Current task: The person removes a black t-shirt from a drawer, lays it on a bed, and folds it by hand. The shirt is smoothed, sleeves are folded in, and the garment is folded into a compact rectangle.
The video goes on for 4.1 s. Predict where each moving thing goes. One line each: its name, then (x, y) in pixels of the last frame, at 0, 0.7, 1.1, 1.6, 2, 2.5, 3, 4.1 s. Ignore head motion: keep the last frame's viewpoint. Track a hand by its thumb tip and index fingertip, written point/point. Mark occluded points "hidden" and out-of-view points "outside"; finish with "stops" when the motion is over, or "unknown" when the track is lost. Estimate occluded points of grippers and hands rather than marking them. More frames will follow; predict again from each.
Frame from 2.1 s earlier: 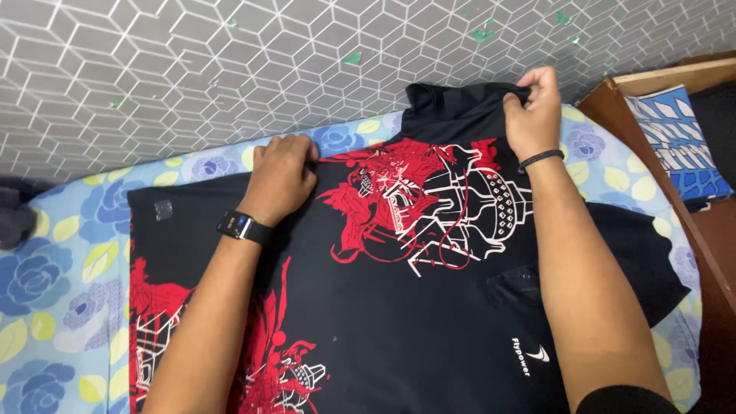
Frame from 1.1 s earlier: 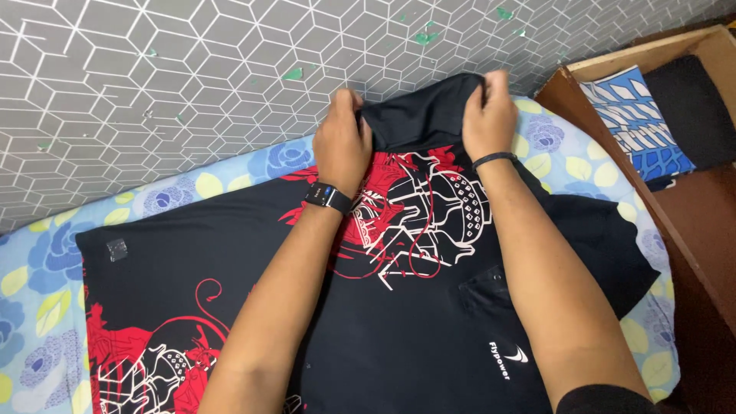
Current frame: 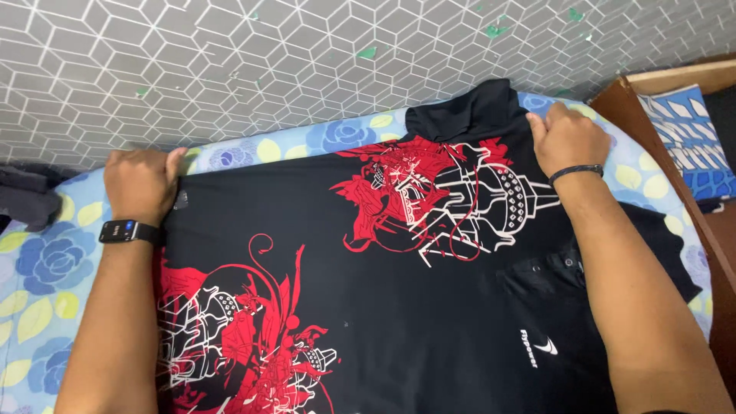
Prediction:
black t-shirt with red and white print: (393, 290) (395, 293) (393, 292) (393, 305) (390, 311) (392, 308) (396, 310) (408, 301)
left hand: (186, 150)/(166, 174) (192, 145)/(172, 165) (167, 192)/(162, 189) (157, 280)/(171, 263) (160, 316)/(168, 300) (184, 241)/(183, 235) (214, 244)/(192, 247) (170, 221)/(146, 230)
right hand: (533, 113)/(554, 121) (553, 73)/(557, 74) (555, 64)/(561, 67) (651, 140)/(654, 146) (674, 206)/(679, 208) (609, 177)/(621, 180) (585, 142)/(576, 143) (554, 135)/(563, 120)

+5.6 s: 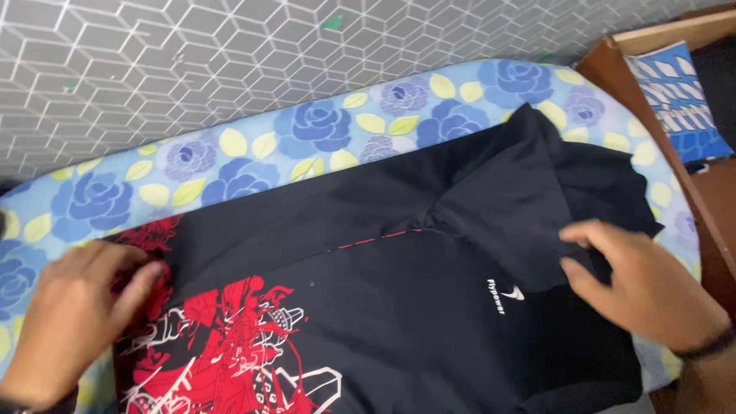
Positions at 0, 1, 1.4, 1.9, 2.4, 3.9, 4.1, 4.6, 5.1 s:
black t-shirt with red and white print: (368, 276) (384, 282) (390, 283) (372, 282) (371, 283) (373, 290) (373, 288) (372, 286) (369, 279)
left hand: (165, 277)/(152, 266) (495, 167)/(500, 135) (454, 208)/(449, 185) (237, 276)/(238, 279) (223, 310)/(216, 298) (167, 221)/(163, 209) (185, 210)/(173, 218) (129, 214)/(117, 232) (131, 216)/(126, 230)
right hand: (570, 270)/(565, 238) (575, 285)/(585, 306) (562, 260)/(588, 254) (591, 255)/(596, 248) (587, 275)/(593, 267) (559, 144)/(572, 136) (523, 122)/(538, 128) (525, 118)/(554, 127) (515, 109)/(548, 114)

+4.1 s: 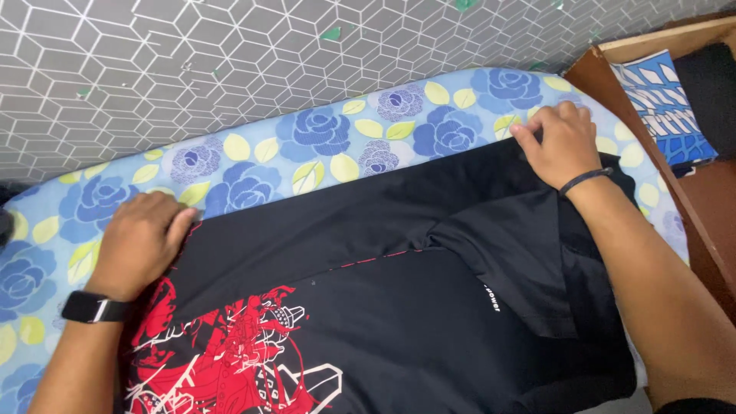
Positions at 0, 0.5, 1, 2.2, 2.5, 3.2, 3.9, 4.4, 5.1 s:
left hand: (191, 213)/(179, 221) (136, 217)/(123, 235) (138, 219)/(132, 233) (338, 239)/(331, 186) (314, 262)/(295, 196) (344, 242)/(349, 198) (258, 281)/(255, 228) (158, 226)/(143, 230) (116, 236)/(104, 254)
right hand: (517, 126)/(531, 131) (519, 122)/(547, 130) (509, 114)/(541, 119) (362, 238)/(352, 182) (413, 208)/(405, 162) (368, 229)/(352, 178) (368, 237)/(349, 183) (315, 251)/(287, 225) (341, 183)/(352, 176)

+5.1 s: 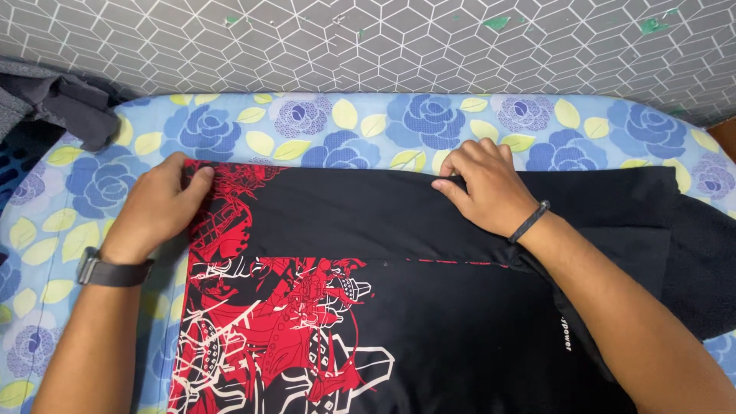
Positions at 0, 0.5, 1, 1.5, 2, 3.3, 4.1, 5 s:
black t-shirt with red and white print: (437, 294) (438, 292) (436, 292) (438, 292) (431, 287) (435, 283) (445, 289) (457, 285)
left hand: (210, 171)/(193, 185) (207, 178)/(203, 180) (340, 213)/(349, 202) (389, 227)/(404, 183) (409, 202)/(398, 180) (263, 157)/(253, 153) (337, 224)/(299, 174) (463, 261)/(477, 250)
right hand: (436, 183)/(448, 179) (444, 184)/(468, 178) (455, 194)/(465, 177) (447, 216)/(446, 170) (600, 153)/(632, 178) (607, 144)/(639, 155) (409, 244)/(411, 182) (625, 330)/(643, 313)

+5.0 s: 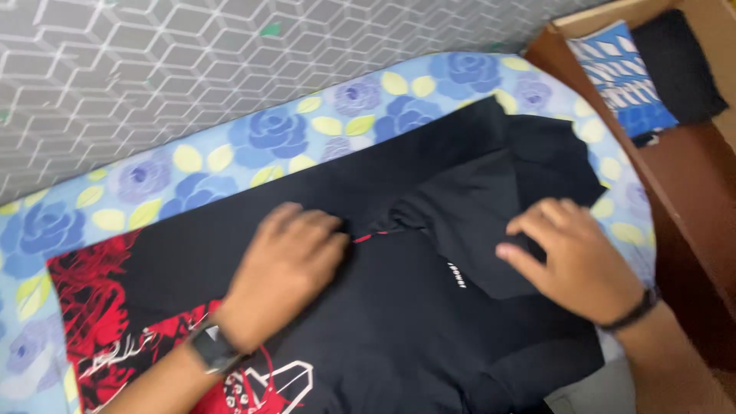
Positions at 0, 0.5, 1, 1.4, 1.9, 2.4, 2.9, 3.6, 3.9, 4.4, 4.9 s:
black t-shirt with red and white print: (343, 278) (362, 278) (371, 276) (370, 276) (376, 276) (375, 277) (375, 278) (371, 274) (362, 275) stops
left hand: (335, 255)/(342, 240) (454, 241)/(449, 251) (511, 302)/(497, 258) (481, 267)/(490, 250) (487, 263)/(484, 255) (497, 258)/(515, 253) (479, 260)/(503, 266) (416, 183)/(425, 155) stops
right hand: (499, 254)/(508, 233) (530, 287)/(512, 268) (535, 263)/(517, 255) (535, 265)/(521, 256) (551, 264)/(538, 252) (545, 254)/(536, 245) (545, 259)/(536, 251) (538, 221)/(534, 178) (457, 203)/(463, 150) (481, 250)/(481, 248) (471, 248)/(479, 254)

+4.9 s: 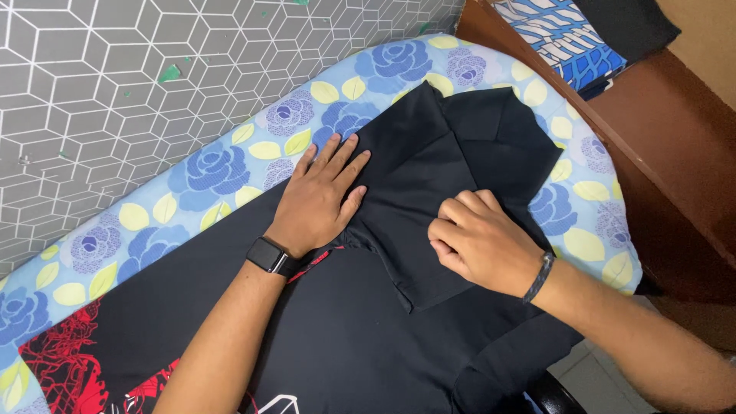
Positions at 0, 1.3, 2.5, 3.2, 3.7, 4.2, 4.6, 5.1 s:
left hand: (363, 189)/(369, 154) (448, 156)/(435, 105) (453, 163)/(441, 109) (421, 302)/(429, 290) (413, 298)/(410, 303) (417, 307)/(429, 300) (414, 309)/(422, 303) (411, 307)/(422, 304)
right hand: (434, 241)/(444, 245) (489, 264)/(501, 263) (490, 248)/(487, 247) (514, 286)/(490, 257) (521, 254)/(507, 244) (489, 263)/(482, 262) (455, 270)/(457, 270) (604, 181)/(602, 184)

